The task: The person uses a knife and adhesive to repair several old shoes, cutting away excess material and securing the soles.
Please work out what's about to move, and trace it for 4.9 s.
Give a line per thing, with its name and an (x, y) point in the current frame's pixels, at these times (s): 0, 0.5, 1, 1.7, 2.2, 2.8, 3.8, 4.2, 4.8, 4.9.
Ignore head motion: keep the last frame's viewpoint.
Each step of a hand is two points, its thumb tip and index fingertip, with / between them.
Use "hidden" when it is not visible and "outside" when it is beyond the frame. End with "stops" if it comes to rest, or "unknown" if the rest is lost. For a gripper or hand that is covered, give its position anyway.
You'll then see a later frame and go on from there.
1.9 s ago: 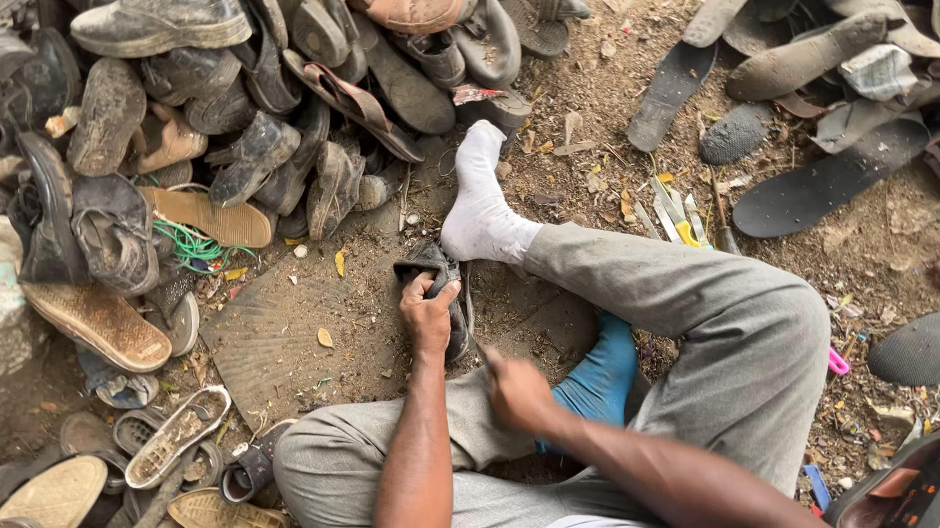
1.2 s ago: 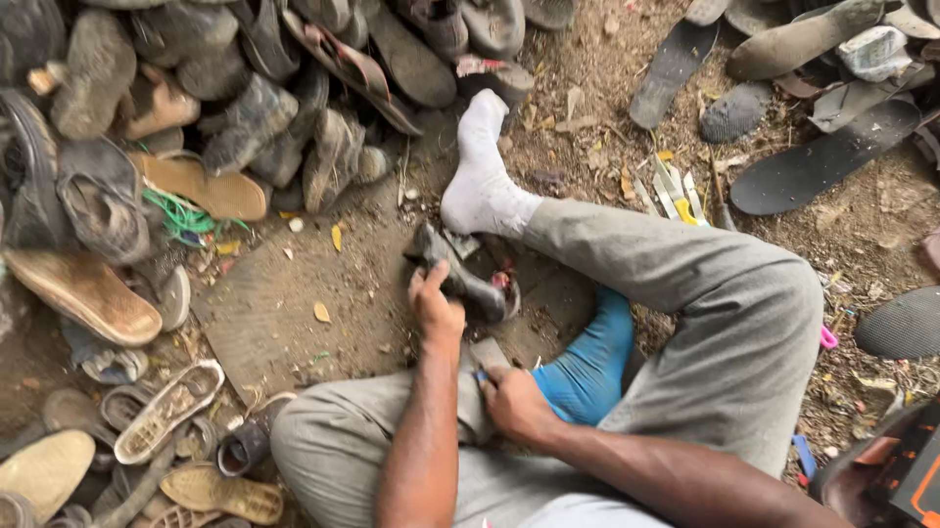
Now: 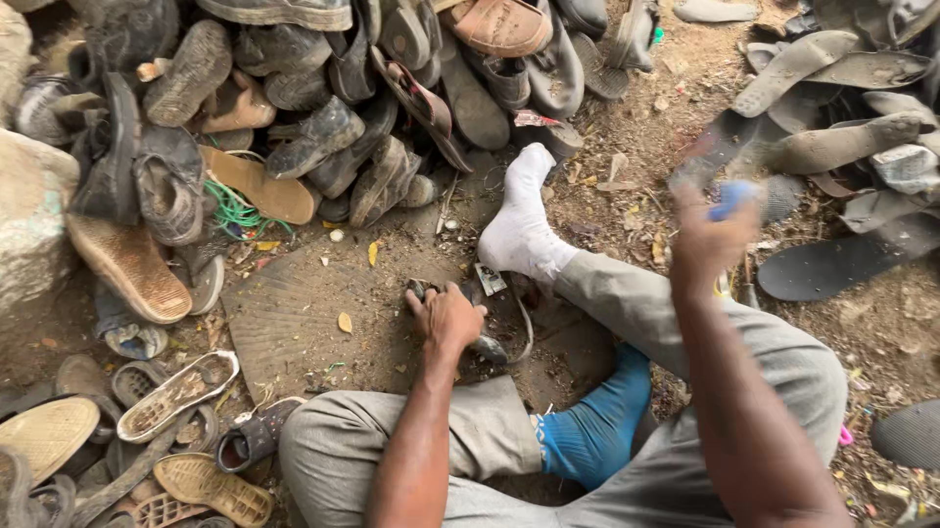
blue-handled knife: (726, 201) hidden hidden (593, 388) (554, 340) (564, 309) (547, 318) (548, 312) (543, 340) (553, 344)
worn black shoe: (477, 323) (490, 328) (488, 338) (508, 325) (508, 325) (497, 307) hidden hidden hidden hidden
dusty brown shoe: (383, 182) (383, 182) (383, 182) (383, 182) (383, 182) (383, 182) (386, 166) (461, 293) stops
left hand: (480, 312)/(448, 297) (475, 295)/(466, 297) (453, 320)/(443, 326) (416, 393)/(400, 399) (687, 285)/(674, 214) (482, 323)/(491, 336) (393, 201)/(360, 172) (467, 301)/(463, 321) (474, 306)/(466, 312) (472, 307)/(464, 313)
right hand: (625, 226)/(619, 234) (488, 294)/(476, 274) (528, 367)/(504, 343) (619, 396)/(579, 377) (581, 369)/(568, 348) (586, 333)/(580, 312) (567, 342)/(560, 323) (568, 337)/(561, 318) (564, 366)/(561, 339) (568, 368)/(566, 344)

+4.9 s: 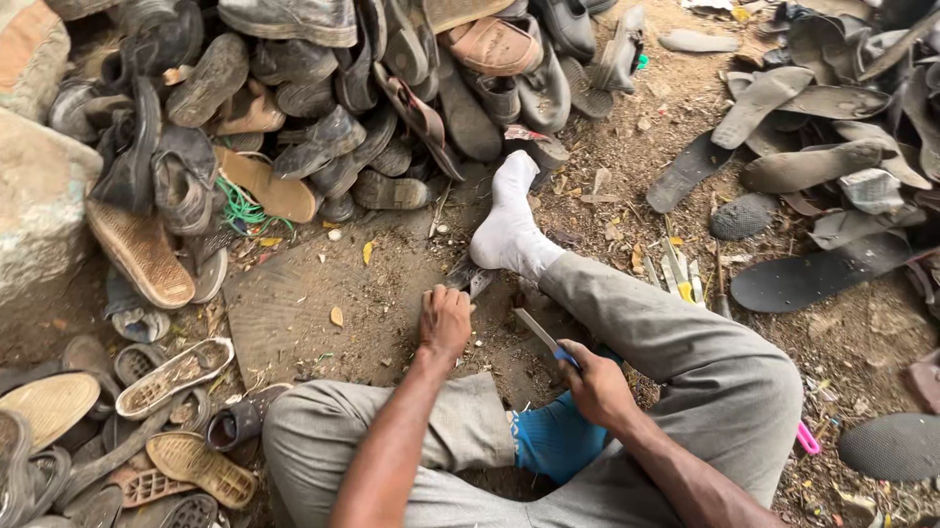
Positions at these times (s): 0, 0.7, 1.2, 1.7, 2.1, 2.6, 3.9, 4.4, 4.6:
blue-handled knife: (546, 339) (465, 285) (479, 296) (494, 344) (508, 352) (507, 346) (511, 308) (493, 363) (499, 368)
dusty brown shoe: (466, 282) (468, 272) (479, 265) (496, 285) (514, 293) (528, 285) (492, 297) stops
left hand: (470, 300)/(462, 306) (458, 287)/(457, 296) (464, 285)/(458, 286) (492, 301)/(493, 300) (500, 302)/(505, 302) (501, 310)/(517, 300) (498, 276)/(489, 279) (477, 263)/(480, 270) (485, 272)/(484, 277)
right hand: (559, 362)/(559, 339) (491, 332)/(484, 292) (487, 322)/(487, 312) (497, 360)/(502, 344) (505, 369)/(510, 363) (507, 364)/(512, 351) (516, 336)/(514, 317) (503, 383)/(499, 370) (502, 385)/(501, 371)

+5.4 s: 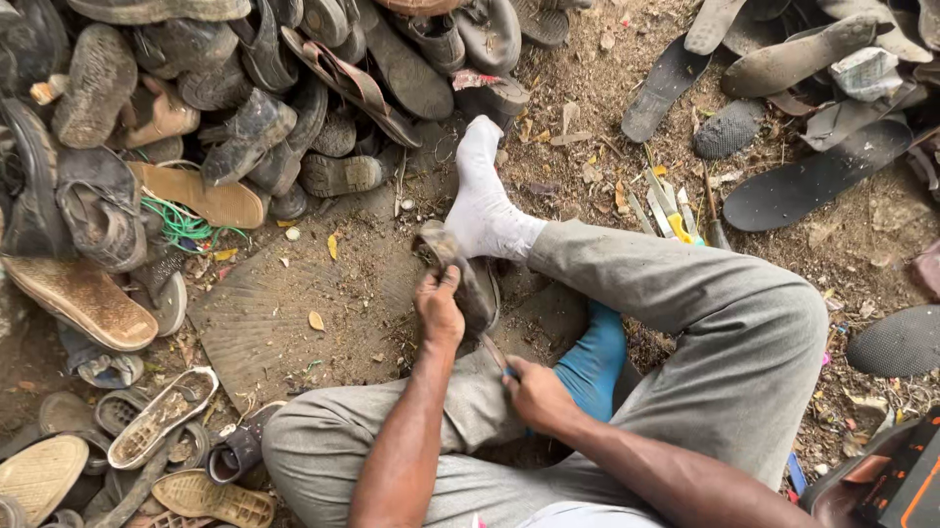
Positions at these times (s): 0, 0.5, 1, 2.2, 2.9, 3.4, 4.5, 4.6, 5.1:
blue-handled knife: (498, 358) (515, 333) hidden (466, 280) (502, 345) (517, 307) (500, 309) (498, 308) (502, 298)
dusty brown shoe: (464, 279) (454, 292) (449, 286) (449, 291) (472, 287) stops
left hand: (452, 269)/(457, 267) (445, 288)/(420, 278) (443, 281)/(433, 291) (441, 288)/(435, 295) (365, 367)/(362, 366) (446, 291)/(425, 281) (371, 304)/(380, 310) (385, 255)/(394, 259) (464, 294)/(459, 314)
right hand: (506, 376)/(506, 367) (519, 371)/(518, 358) (475, 278)/(465, 267) (486, 306)/(478, 292) (532, 363)/(510, 346) (543, 327)/(530, 307) (530, 339)/(509, 311) (530, 337)/(510, 311) (525, 320)/(512, 300)

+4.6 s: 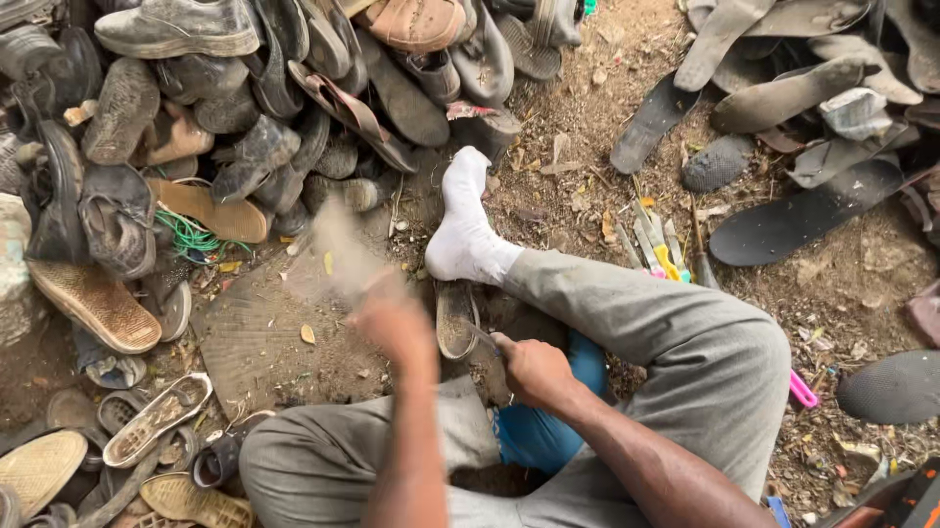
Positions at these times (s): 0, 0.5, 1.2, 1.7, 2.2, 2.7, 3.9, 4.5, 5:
blue-handled knife: (485, 336) (488, 327) (469, 328) (475, 317) (476, 330) (450, 332) (448, 337) (443, 360) (469, 368)
small dark dusty shoe: (347, 195) (347, 195) (347, 195) (350, 232) (403, 296) (446, 306) (433, 309) (449, 321) (470, 315)
left hand: (370, 284)/(380, 288) (454, 320)/(449, 339) (347, 279)/(324, 260) (360, 246)/(333, 240) (404, 325)/(378, 309) (433, 323)/(425, 323) (432, 311)/(427, 309) (437, 317)/(434, 314) (459, 309)/(462, 305)
right hand: (514, 366)/(497, 339) (509, 349)/(498, 329) (490, 351)/(480, 326) (495, 344)/(488, 322) (492, 354)/(488, 329) (473, 364)/(465, 339) (451, 348)/(449, 332) (445, 369)/(446, 355) (471, 384)/(472, 364)

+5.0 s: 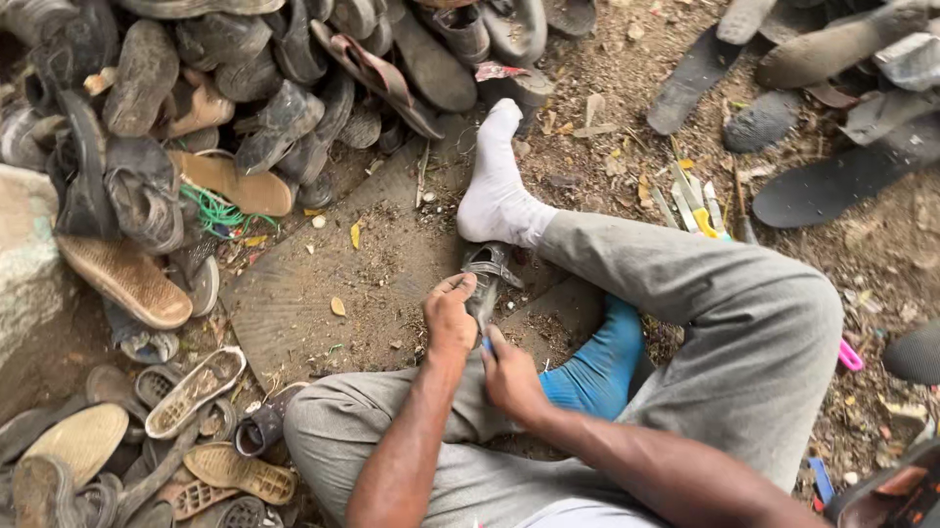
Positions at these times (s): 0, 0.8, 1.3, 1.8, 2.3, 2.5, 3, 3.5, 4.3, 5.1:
blue-handled knife: (483, 336) (515, 351) (531, 306) (508, 300) (505, 306) (514, 302) (496, 291) (476, 305) (491, 334) (493, 321)
small dark dusty shoe: (483, 283) (507, 280) (515, 270) (505, 256) (512, 264) (516, 268) (487, 290) (465, 304) (460, 286) (470, 286)
left hand: (472, 277)/(475, 273) (512, 310)/(513, 293) (532, 285)/(524, 274) (509, 248)/(508, 245) (489, 271)/(491, 259) (498, 281)/(498, 280) (478, 279)/(473, 275) (462, 276)/(458, 273) (476, 311)/(464, 307) (476, 302)/(466, 307)
right hand: (486, 352)/(486, 333) (519, 368)/(522, 342) (532, 314)/(533, 310) (507, 307)/(514, 307) (502, 306)/(511, 297) (509, 315)/(518, 307) (500, 303)/(500, 297) (482, 324)/(482, 313) (495, 344)/(492, 340) (496, 338)/(491, 323)

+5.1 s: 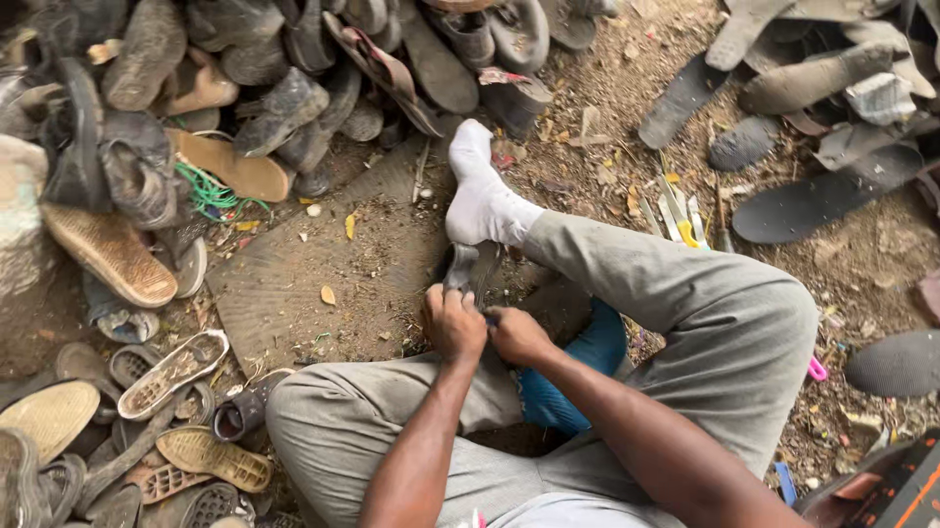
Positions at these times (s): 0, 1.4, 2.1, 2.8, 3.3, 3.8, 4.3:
blue-handled knife: (486, 314) (480, 345) (462, 308) (491, 281) (499, 309) (501, 314) (498, 324)
small dark dusty shoe: (468, 277) (465, 287) (451, 288) (457, 292) (455, 281) stops
left hand: (473, 294)/(462, 298) (456, 275)/(449, 279) (432, 293)/(418, 296) (362, 307)/(350, 317) (463, 306)/(439, 287) (477, 323)/(447, 287) (478, 323)/(445, 283)
right hand: (489, 331)/(484, 316) (487, 373)/(491, 363) (482, 323)/(475, 313) (512, 309)/(497, 283) (517, 326)/(506, 307) (519, 331)/(506, 311) (514, 330)/(505, 316)

